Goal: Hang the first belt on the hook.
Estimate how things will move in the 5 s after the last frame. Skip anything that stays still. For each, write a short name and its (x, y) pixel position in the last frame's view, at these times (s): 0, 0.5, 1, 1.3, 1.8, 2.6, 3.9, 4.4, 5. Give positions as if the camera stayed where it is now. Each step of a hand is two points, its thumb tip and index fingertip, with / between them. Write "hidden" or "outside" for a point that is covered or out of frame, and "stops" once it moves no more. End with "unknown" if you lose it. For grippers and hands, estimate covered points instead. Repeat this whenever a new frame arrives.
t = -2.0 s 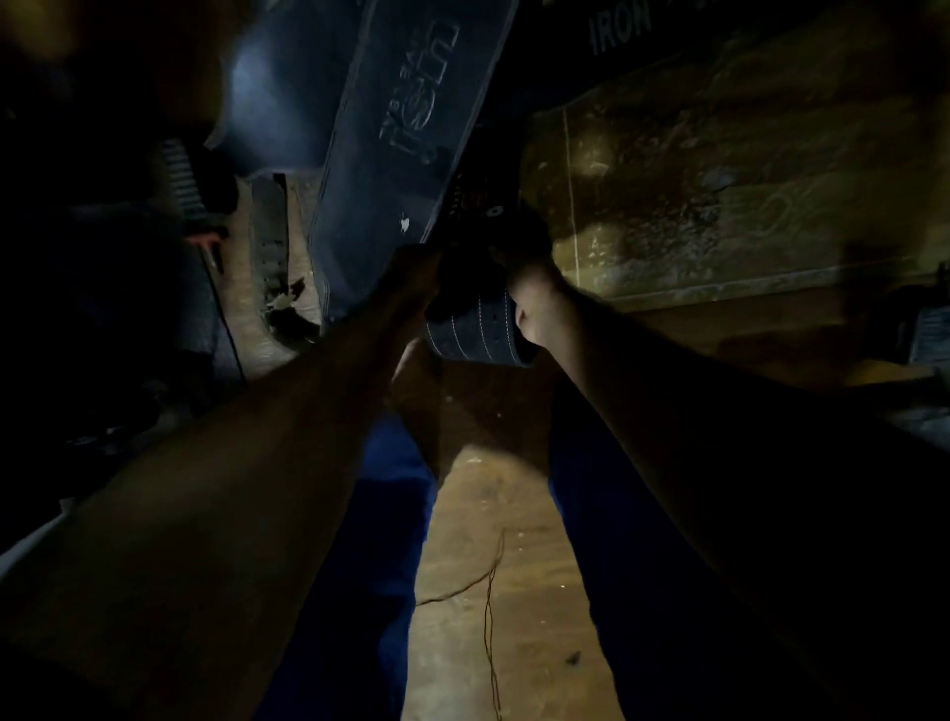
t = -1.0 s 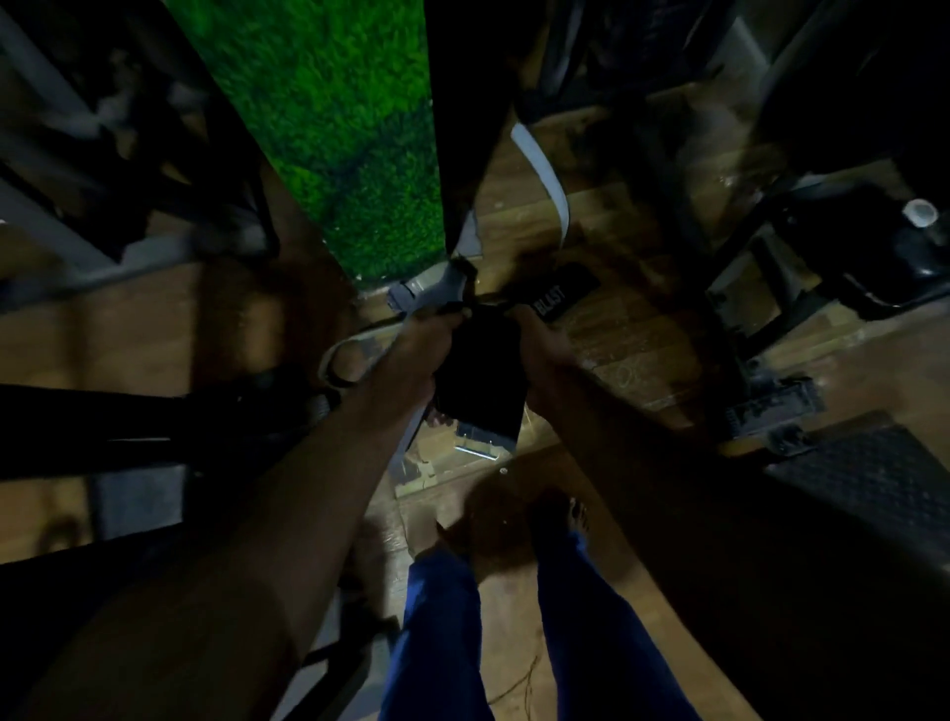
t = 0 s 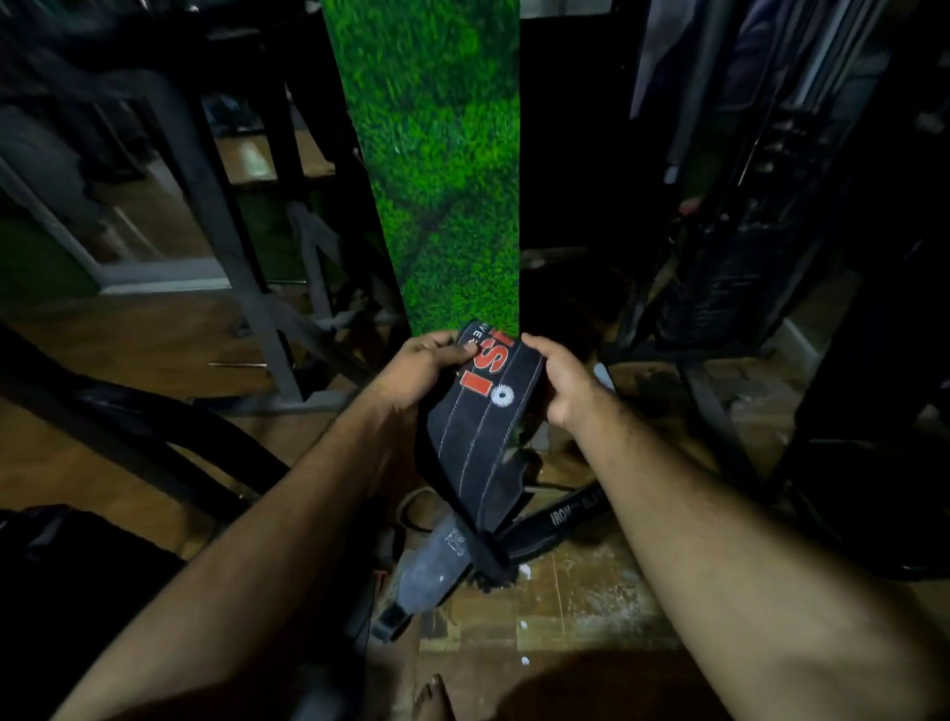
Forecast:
wide black belt with red USI logo: (482, 379) (446, 342) (409, 307) (358, 295) (372, 271) (442, 168) (416, 165) (403, 168) (392, 163)
left hand: (474, 356)/(483, 358) (439, 238)/(450, 236) (388, 156)/(406, 167) (354, 131)/(352, 132) (327, 79)/(336, 62) outside (374, 57)/(411, 94) (373, 90)/(398, 134) outside
right hand: (513, 337)/(501, 354) (478, 219)/(459, 256) (421, 164)/(414, 179) (418, 134)/(406, 149) (359, 69)/(366, 49) outside outside outside outside

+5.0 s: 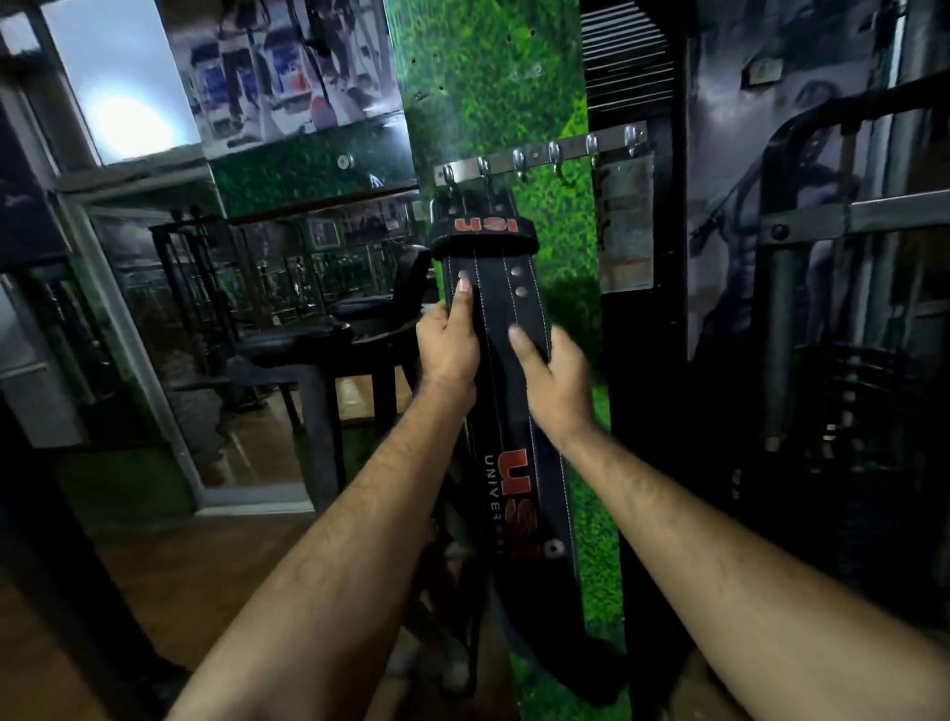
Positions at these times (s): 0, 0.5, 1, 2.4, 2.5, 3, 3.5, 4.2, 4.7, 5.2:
wide black belt with red USI logo: (525, 491) (534, 490) (530, 473) (541, 501) (554, 490) (622, 443) (670, 401) (661, 386) (654, 408) (640, 418)
left hand: (467, 285)/(485, 303) (446, 324)/(468, 343) (432, 307)/(452, 329) (518, 281)/(521, 284) (521, 255)/(533, 266) (584, 194)/(604, 211) (613, 150)/(629, 164) (624, 241)/(632, 252) (632, 336)/(633, 342) (634, 432)/(632, 436)
right hand: (514, 329)/(525, 354) (494, 338)/(515, 373) (532, 465)/(561, 490) (544, 262)/(558, 270) (546, 260)/(572, 258) (627, 187)/(617, 209) (668, 149)/(663, 168) (670, 239)/(657, 255) (651, 356)/(654, 367) (649, 429)/(654, 437)

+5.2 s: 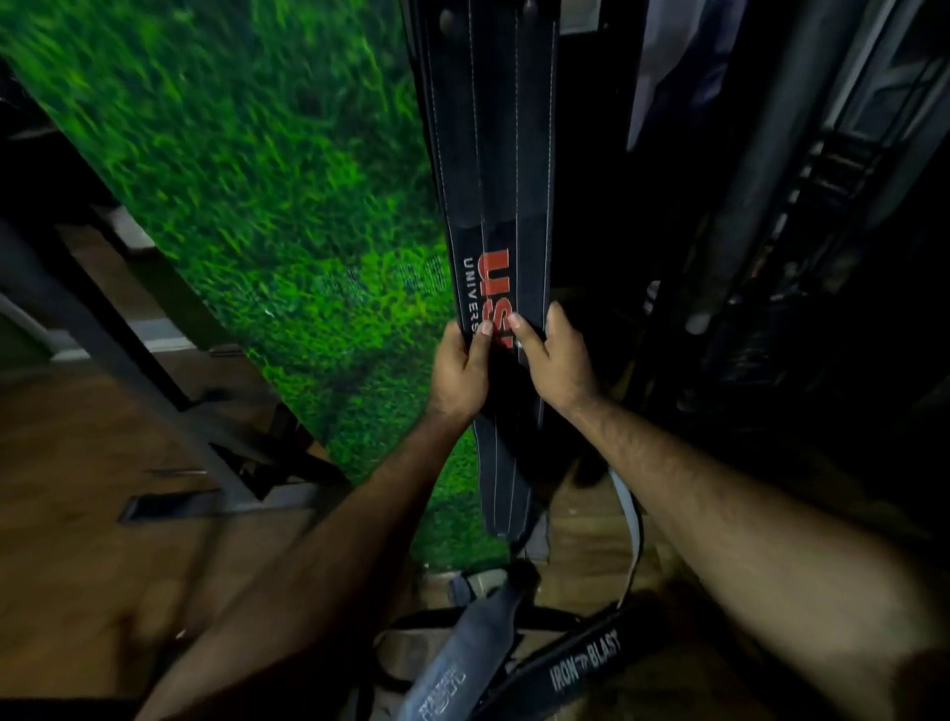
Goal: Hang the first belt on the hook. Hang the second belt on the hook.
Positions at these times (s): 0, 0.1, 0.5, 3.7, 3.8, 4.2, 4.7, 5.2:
black leather belt with red-white emblem: (623, 572) (623, 572) hidden hidden (580, 662) (550, 627) (489, 635) outside
left hand: (487, 324)/(488, 324) (489, 352)/(489, 351) (501, 433)/(494, 436) unknown
right hand: (513, 316)/(524, 323) (512, 349)/(526, 352) (516, 433)/(531, 444) unknown

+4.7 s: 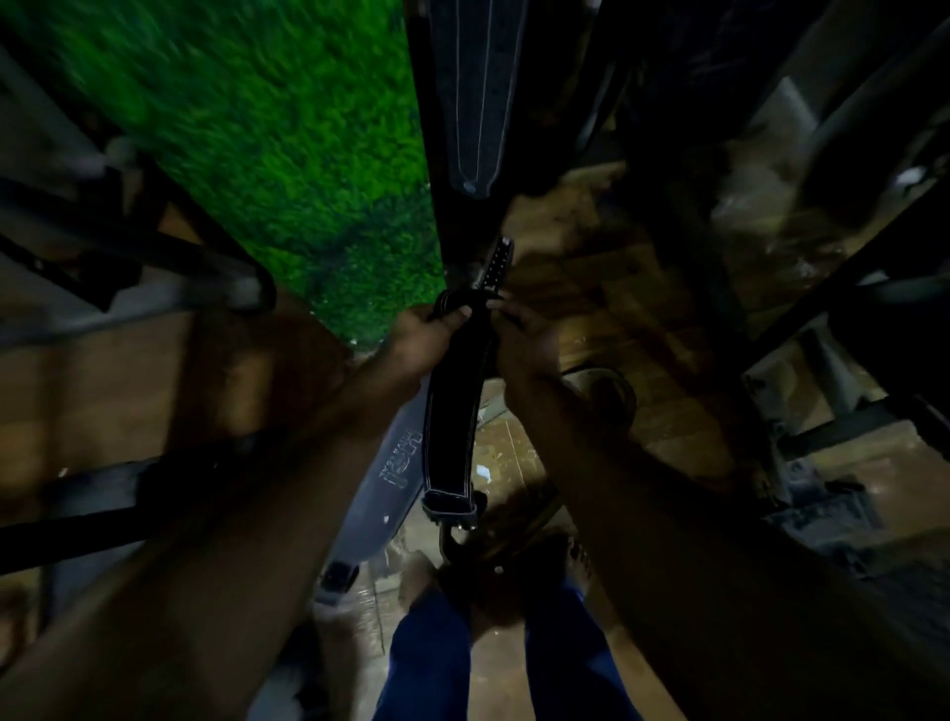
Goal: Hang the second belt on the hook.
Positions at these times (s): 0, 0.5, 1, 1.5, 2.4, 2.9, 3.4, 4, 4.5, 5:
black leather belt with red-white emblem: (463, 342) (382, 351) outside hidden hidden hidden hidden hidden hidden hidden
left hand: (465, 311)/(463, 325) (349, 343)/(344, 360) unknown
right hand: (493, 322)/(484, 312) (402, 360)/(438, 348) unknown

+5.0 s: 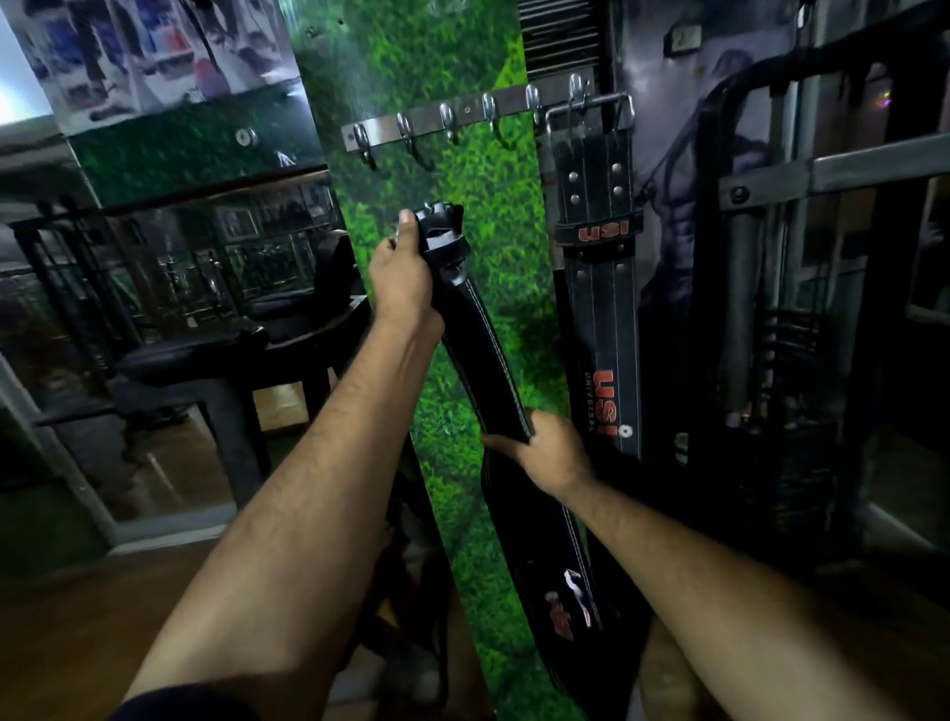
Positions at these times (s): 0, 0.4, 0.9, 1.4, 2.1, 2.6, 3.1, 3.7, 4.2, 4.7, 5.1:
black leather belt with red-white emblem: (552, 580) (497, 563) (481, 614) (494, 612) (537, 609) (511, 617) (478, 559) (539, 531) (590, 438) (593, 418) (595, 435)
left hand: (408, 215)/(425, 230) (386, 235)/(408, 257) (434, 312)/(445, 303) (475, 484)/(479, 495) (506, 476)/(495, 503) (426, 260)/(464, 278) (433, 251)/(449, 266) (477, 200)/(497, 220) (513, 124)/(525, 145) (521, 152)/(531, 165) (550, 219)/(557, 223)
right hand: (480, 437)/(510, 436) (458, 366)/(463, 376) (460, 275)/(461, 313) (481, 268)/(488, 304) (501, 280)/(508, 314) (472, 278)/(484, 319) (471, 276)/(481, 290) (502, 218)/(512, 222) (550, 121)/(567, 153) (548, 153)/(549, 191) (556, 242)/(555, 254)

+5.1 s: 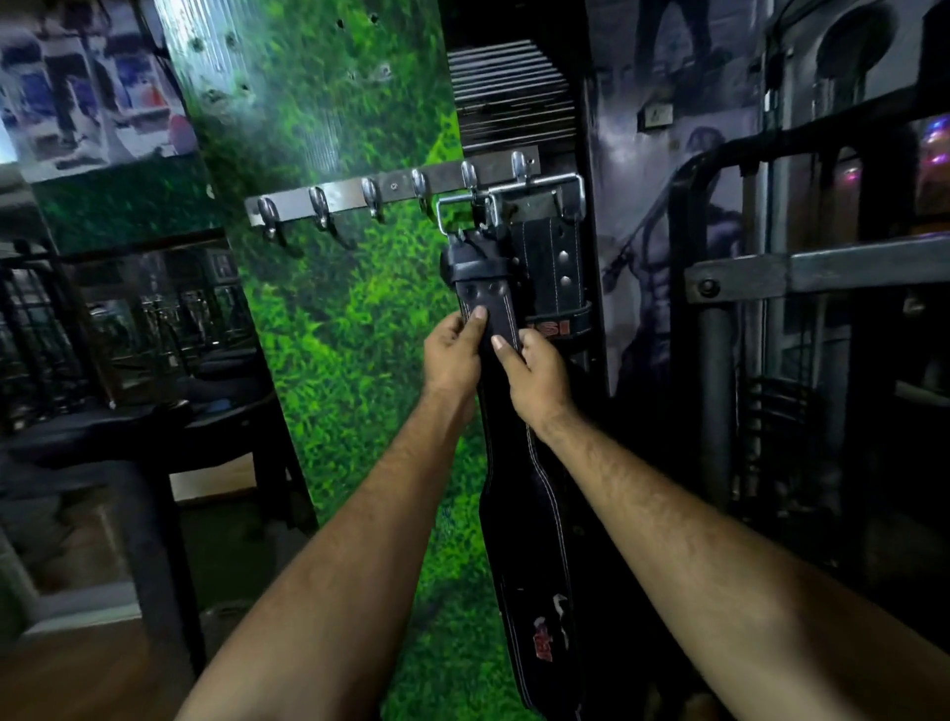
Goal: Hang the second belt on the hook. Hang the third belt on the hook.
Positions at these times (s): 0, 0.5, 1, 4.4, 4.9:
black leather belt with red-white emblem: (534, 595) (545, 618) (526, 594) outside outside
left hand: (486, 313)/(494, 319) (504, 471)/(510, 475) (515, 594)/(516, 582) outside outside
right hand: (493, 340)/(494, 353) (512, 476)/(521, 494) (519, 582)/(526, 579) outside outside

